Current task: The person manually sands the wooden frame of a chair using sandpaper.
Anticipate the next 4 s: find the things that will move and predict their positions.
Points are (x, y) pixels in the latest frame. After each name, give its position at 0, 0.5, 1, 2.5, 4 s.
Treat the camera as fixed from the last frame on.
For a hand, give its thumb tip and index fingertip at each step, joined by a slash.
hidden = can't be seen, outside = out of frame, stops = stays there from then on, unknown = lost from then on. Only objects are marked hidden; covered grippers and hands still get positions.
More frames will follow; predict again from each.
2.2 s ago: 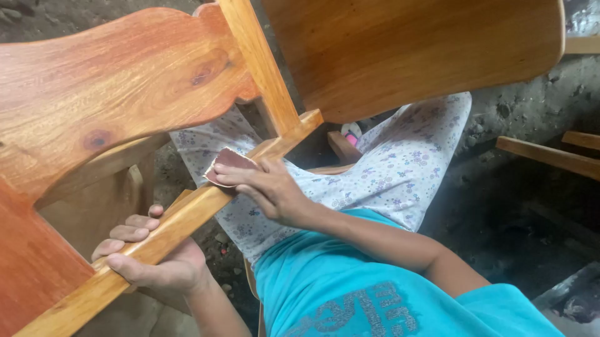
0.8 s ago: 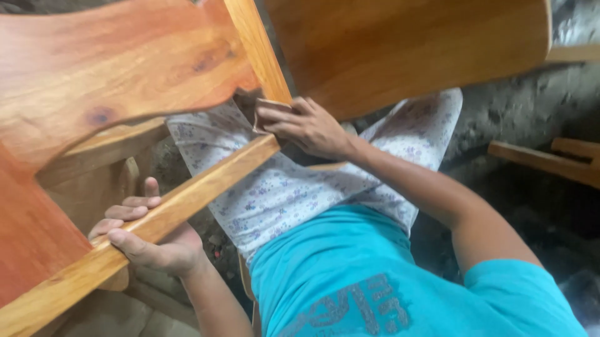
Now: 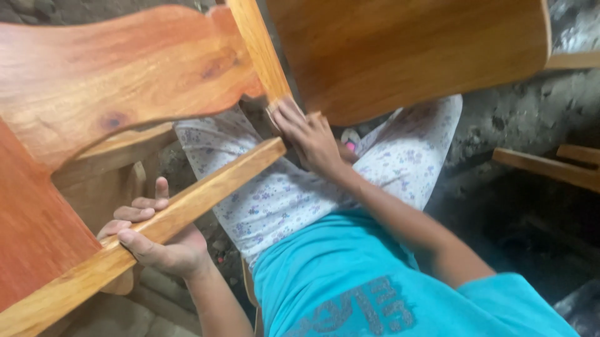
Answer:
folded brown sandpaper: (281, 112) (291, 120) (277, 100) (305, 103) (242, 149)
left hand: (121, 231)/(126, 227) (118, 227)/(128, 225) (121, 230)/(131, 226) (116, 236)/(124, 225) (226, 182)/(204, 174)
right hand: (290, 133)/(275, 113) (298, 140)/(280, 122) (282, 121)/(266, 103) (317, 136)/(293, 127) (244, 169)/(227, 154)

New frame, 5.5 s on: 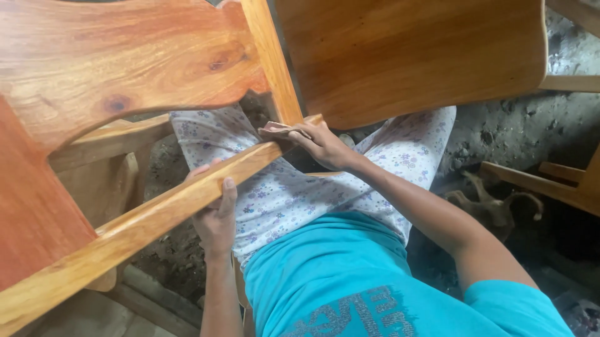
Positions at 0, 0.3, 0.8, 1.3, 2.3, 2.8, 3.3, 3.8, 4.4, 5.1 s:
folded brown sandpaper: (279, 130) (269, 107) (276, 113) (276, 123) (266, 130) (269, 119) (270, 105) (269, 111) (274, 124) (276, 118)
left hand: (230, 178)/(206, 164) (244, 189)/(200, 156) (276, 123)/(267, 113) (272, 125)/(262, 121) (257, 138)/(250, 135) (280, 121)/(267, 119) (268, 89)/(264, 93) (267, 99)/(265, 107) (273, 111)/(268, 119) (268, 108)/(264, 114)
right hand: (293, 135)/(285, 137) (277, 118)/(269, 113) (282, 124)/(287, 93) (292, 132)/(291, 132) (288, 135)/(291, 137) (279, 101)/(290, 111) (278, 83)/(290, 96) (281, 88)/(291, 100) (284, 101)/(296, 114) (281, 95)/(293, 107)

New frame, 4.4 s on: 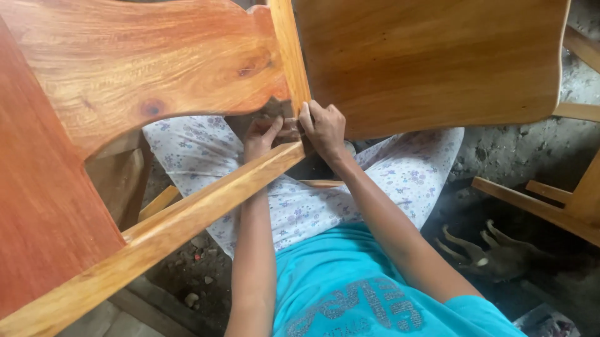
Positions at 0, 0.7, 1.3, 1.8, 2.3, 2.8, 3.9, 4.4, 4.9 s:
folded brown sandpaper: (290, 128) (291, 122) (288, 124) (289, 114) (287, 105) (290, 118) (284, 108) stops
left hand: (289, 115)/(283, 122) (283, 111)/(277, 116) (286, 112)/(280, 114) (277, 100)/(276, 107) (277, 83)/(275, 94) (282, 107)/(281, 111) (276, 95)/(273, 100) (274, 107)/(270, 106) (259, 96)/(251, 95)
right hand: (303, 106)/(312, 120) (301, 100)/(311, 114) (299, 102)/(307, 115) (301, 96)/(310, 107) (298, 84)/(306, 97) (300, 101)/(309, 113) (296, 90)/(304, 105) stops

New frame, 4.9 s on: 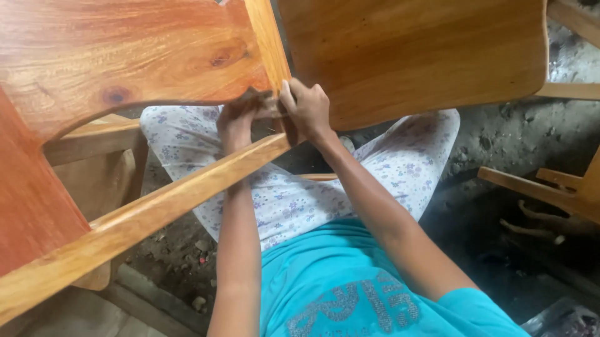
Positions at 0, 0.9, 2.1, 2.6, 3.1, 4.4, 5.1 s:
folded brown sandpaper: (269, 108) (271, 106) (272, 113) (273, 122) (273, 118) (269, 113) (269, 111)
left hand: (250, 97)/(243, 97) (256, 111)/(246, 109) (265, 111)/(263, 91) (268, 120)/(266, 105) (263, 100)/(262, 98) (263, 103)/(266, 101) (260, 91)/(263, 94)
right hand: (282, 85)/(293, 98) (276, 119)/(275, 98) (272, 95)/(291, 100) (278, 105)/(292, 113) (282, 95)/(292, 108) (274, 90)/(285, 101) (276, 88)/(286, 102)

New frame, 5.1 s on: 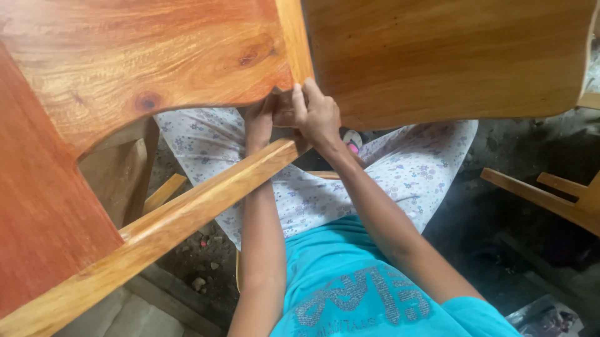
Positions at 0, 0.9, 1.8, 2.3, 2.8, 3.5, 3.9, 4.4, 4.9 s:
folded brown sandpaper: (284, 110) (289, 119) (289, 119) (287, 111) (288, 114) (282, 123) (287, 127) (285, 123) (294, 125)
left hand: (276, 89)/(278, 92) (281, 109)/(283, 105) (279, 109)/(280, 97) (276, 94)/(280, 100) (295, 126)/(280, 84) (260, 112)/(263, 110) (279, 139)/(274, 123) (289, 124)/(271, 116) (293, 124)/(283, 120)
right hand: (294, 88)/(303, 102) (302, 97)/(311, 110) (299, 100)/(307, 113) (298, 91)/(304, 104) (300, 95)/(308, 106) (298, 118)/(292, 107) (304, 135)/(305, 127) (296, 121)/(302, 119) (304, 122)/(310, 124)

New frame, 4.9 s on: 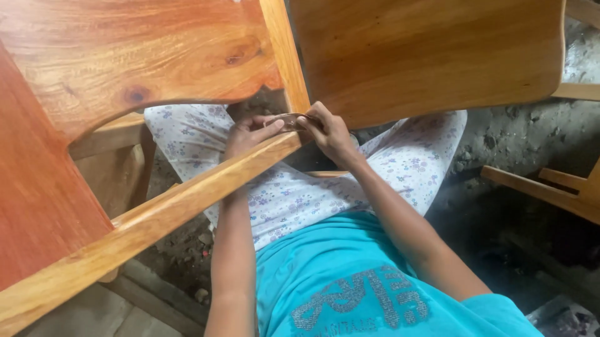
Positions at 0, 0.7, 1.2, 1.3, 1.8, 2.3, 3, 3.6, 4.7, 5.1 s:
folded brown sandpaper: (290, 122) (290, 99) (287, 105) (286, 110) (295, 114) (290, 119) (292, 106) (298, 119) (305, 126) (304, 126)
left hand: (289, 121)/(279, 118) (294, 96)/(281, 89) (291, 111)/(277, 109) (291, 116)/(278, 111) (288, 118)/(281, 111) (290, 124)/(280, 123) (293, 109)/(285, 105) (292, 122)/(285, 115) (295, 127)/(287, 118) (295, 127)/(287, 121)
right hand: (300, 119)/(306, 121) (296, 93)/(301, 96) (294, 106)/(305, 100) (291, 121)/(302, 106) (294, 116)/(312, 119) (290, 128)/(310, 124) (292, 112)/(310, 117) (293, 126)/(317, 130) (300, 131)/(320, 141) (298, 132)/(318, 142)

